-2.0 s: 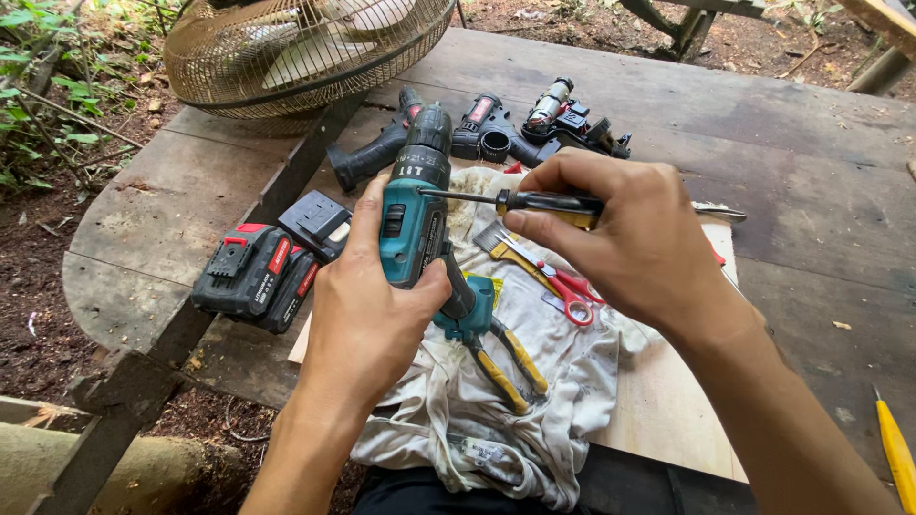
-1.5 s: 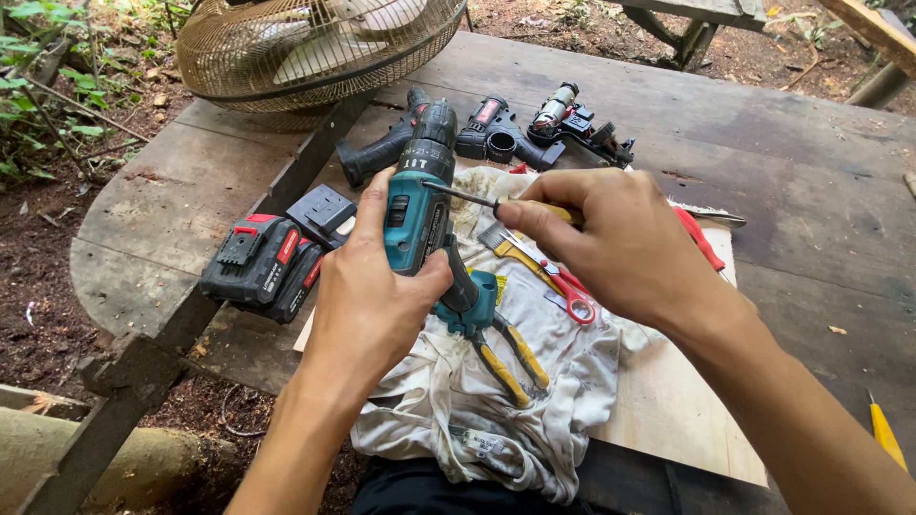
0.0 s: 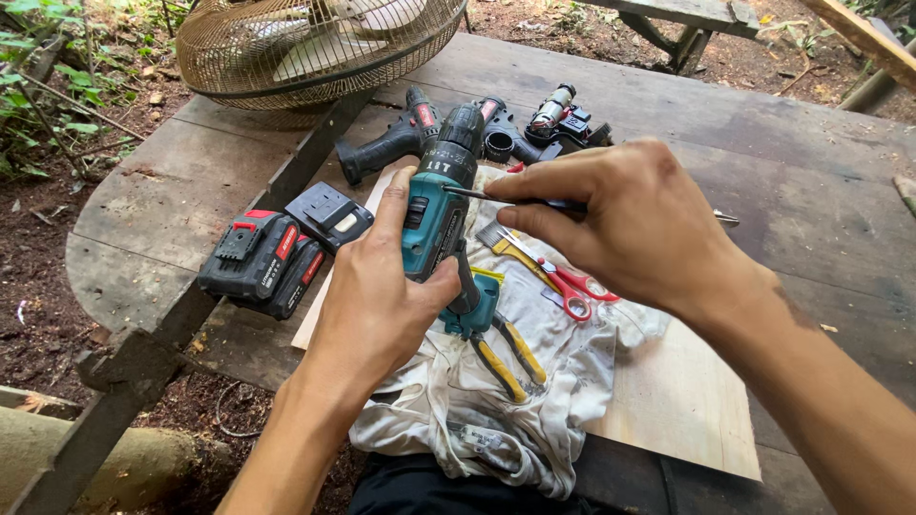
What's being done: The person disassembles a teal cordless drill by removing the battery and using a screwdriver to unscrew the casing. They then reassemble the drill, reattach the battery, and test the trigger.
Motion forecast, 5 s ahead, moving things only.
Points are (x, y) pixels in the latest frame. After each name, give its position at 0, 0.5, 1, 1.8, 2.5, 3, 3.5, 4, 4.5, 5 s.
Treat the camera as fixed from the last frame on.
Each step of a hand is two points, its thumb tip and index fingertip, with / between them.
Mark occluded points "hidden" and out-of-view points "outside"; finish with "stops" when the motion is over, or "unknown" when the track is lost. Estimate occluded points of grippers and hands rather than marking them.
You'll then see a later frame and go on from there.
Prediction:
black and yellow screwdriver: (521, 202) (536, 197) (511, 208) (508, 204) (503, 212) (524, 208) (511, 196) (521, 201) (504, 210) (515, 222)
right hand: (504, 216)/(496, 185) (511, 215)/(513, 174) (509, 202)/(493, 206) (507, 216)/(502, 211) (490, 219)/(474, 207) (519, 229)/(521, 192) (507, 213)/(480, 183) (510, 215)/(496, 192) (495, 219)/(484, 190) (501, 250)/(486, 204)

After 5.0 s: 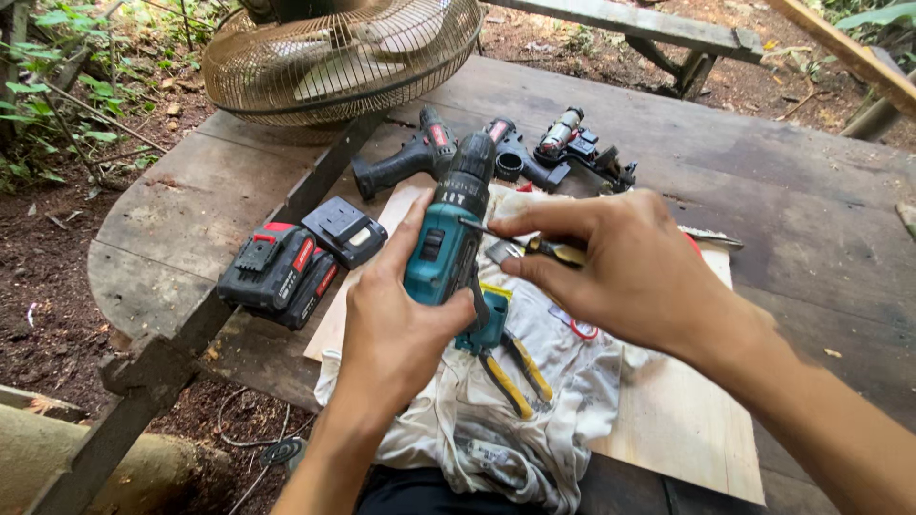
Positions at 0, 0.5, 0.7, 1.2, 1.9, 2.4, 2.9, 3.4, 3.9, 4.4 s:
teal cordless drill: (449, 253) (454, 260) (457, 262) (455, 260) (458, 253) (468, 258) (471, 269) (469, 258) (466, 253) (465, 248)
black and yellow screwdriver: (532, 245) (538, 249) (542, 246) (536, 244) (543, 238) (543, 250) (563, 265) (557, 251) (550, 250) (550, 245)
left hand: (469, 292)/(426, 185) (471, 301)/(433, 195) (472, 306)/(438, 198) (470, 303)/(431, 188) (473, 293)/(446, 177) (478, 299)/(461, 184) (485, 309)/(459, 197) (481, 298)/(457, 186) (478, 296)/(448, 183) (477, 291)/(445, 179)
right hand: (518, 271)/(505, 226) (534, 272)/(493, 226) (534, 272)/(515, 243) (525, 265)/(502, 228) (528, 263)/(510, 219) (523, 261)/(514, 243) (542, 285)/(523, 239) (540, 274)/(517, 233) (524, 273)/(512, 227) (522, 264)/(511, 218)

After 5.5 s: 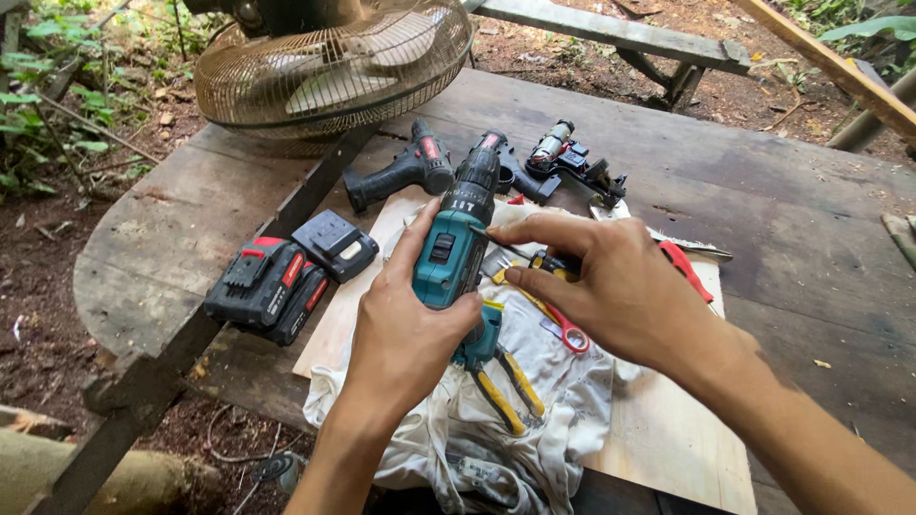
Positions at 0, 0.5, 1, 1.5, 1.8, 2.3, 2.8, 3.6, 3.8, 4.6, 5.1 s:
teal cordless drill: (457, 257) (461, 260) (468, 244) (461, 244) (454, 243) (452, 243) (456, 265) (445, 259) (417, 259) (387, 272) (399, 238)
black and yellow screwdriver: (538, 260) (541, 227) (526, 127) (534, 125) (518, 149) (519, 165) (521, 192) (525, 206) (535, 244) (531, 302) (530, 305)
left hand: (472, 293)/(434, 193) (478, 301)/(437, 197) (480, 282)/(445, 196) (482, 271)/(446, 221) (473, 270)/(439, 225) (448, 282)/(449, 226) (454, 373)/(433, 239) (482, 291)/(486, 272) (461, 288)/(452, 248) (405, 252)/(429, 261) (419, 209)/(436, 213)
right hand: (510, 280)/(499, 235) (515, 280)/(504, 233) (520, 262)/(504, 217) (509, 262)/(496, 215) (501, 260)/(493, 219) (500, 260)/(496, 220) (496, 282)/(489, 234) (500, 278)/(492, 227) (512, 289)/(506, 253) (522, 336)/(519, 298) (514, 276)/(506, 274)

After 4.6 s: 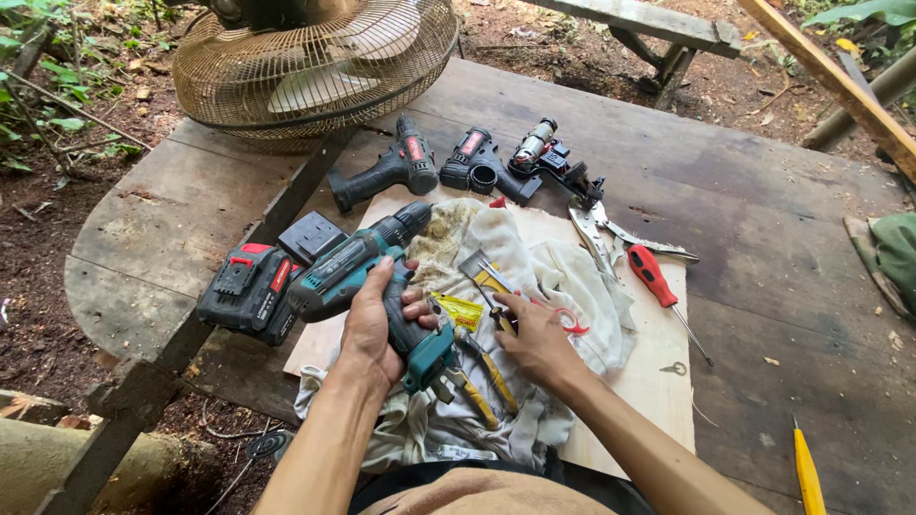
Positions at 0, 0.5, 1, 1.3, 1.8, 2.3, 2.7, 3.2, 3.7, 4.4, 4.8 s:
teal cordless drill: (371, 279) (381, 249) (400, 225) (404, 215) (410, 204) (414, 205) (416, 207) (421, 217) (423, 222) (418, 221) (412, 223)
black and yellow screwdriver: (501, 316) (503, 336) stops
red-handled scissors: (551, 310) (551, 310) (551, 310) (551, 310) (551, 310) (551, 310) (551, 310) (551, 310) (551, 310) (531, 308) (542, 256)
left hand: (387, 261)/(411, 268) (399, 222)/(417, 224) (397, 209)/(432, 217) (414, 221)/(455, 211) (409, 222)/(444, 213) (407, 221)/(440, 211) (409, 225)/(443, 215) (425, 228)/(432, 204) (427, 231)/(435, 208) (423, 232)/(433, 222) (415, 233)/(424, 223)
right hand: (499, 334)/(497, 297) (490, 284)/(484, 278) (439, 303)/(465, 242) (463, 267)/(477, 234) (460, 266)/(472, 250) (459, 268)/(472, 251) (458, 267)/(473, 253) (514, 240)/(487, 246) (533, 297)/(537, 290) (524, 313)/(545, 307) (539, 266)/(536, 238)

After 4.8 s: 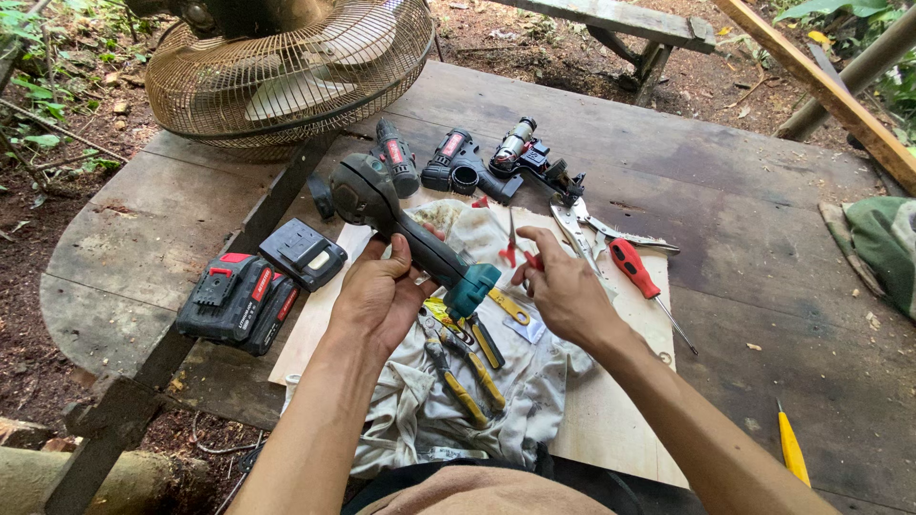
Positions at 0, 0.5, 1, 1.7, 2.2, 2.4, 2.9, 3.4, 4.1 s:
teal cordless drill: (398, 225) (398, 236) (389, 251) (394, 259) (397, 269) (391, 269) (404, 258) (398, 261) (391, 262)
red-handled scissors: (515, 252) (482, 246) (457, 262) (451, 270) (455, 279) (449, 278) (456, 270) (451, 271) (460, 268)
left hand: (402, 234)/(410, 224) (403, 247)/(410, 236) (401, 261)/(397, 244) (414, 271)/(405, 262) (421, 285)/(410, 261) (422, 282)/(419, 258) (425, 273)/(425, 265) stops
right hand: (526, 264)/(523, 237) (483, 250)/(492, 248) (457, 270)/(468, 266) (457, 280)/(477, 289) (470, 285)/(483, 290) (468, 289)/(479, 292) (482, 288)/(486, 284) (479, 291)/(481, 288) (468, 278)/(483, 279)

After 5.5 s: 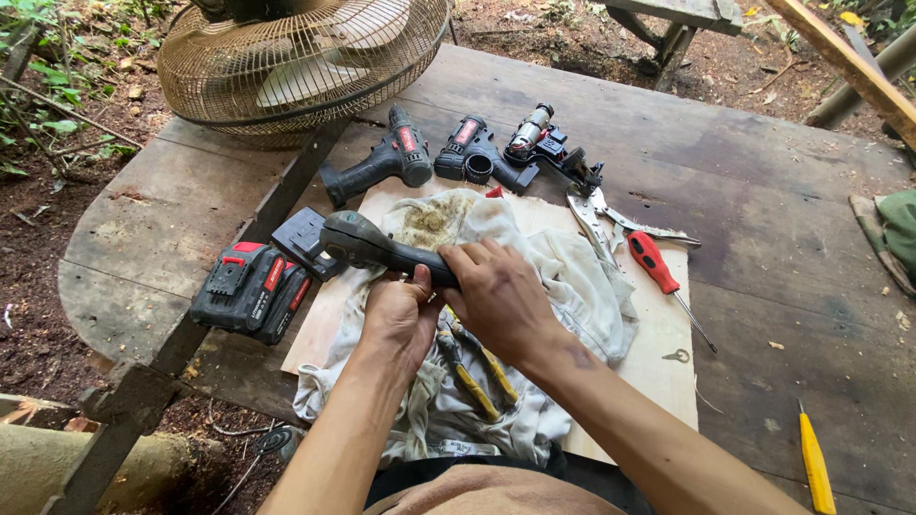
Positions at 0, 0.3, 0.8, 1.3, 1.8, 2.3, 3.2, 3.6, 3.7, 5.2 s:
teal cordless drill: (391, 253) (399, 262) (393, 265) (393, 248) (393, 253) (417, 258) (421, 240) (419, 245) (423, 247) (408, 236)
left hand: (425, 269)/(427, 256) (422, 255)/(437, 253) (349, 228)/(383, 264) (344, 234)/(403, 248) (385, 259)/(398, 269) (397, 287)/(403, 277) (408, 242)/(405, 233) (417, 245)/(452, 251) (426, 246)/(461, 260) (427, 241)/(441, 249)
right hand: (444, 292)/(443, 252) (453, 290)/(454, 271) (446, 302)/(447, 266) (471, 273)/(451, 233) (471, 284)/(457, 234) (435, 319)/(456, 309) (415, 281)/(439, 301) (424, 286)/(430, 306) (424, 287)/(433, 309) (463, 246)/(444, 238)

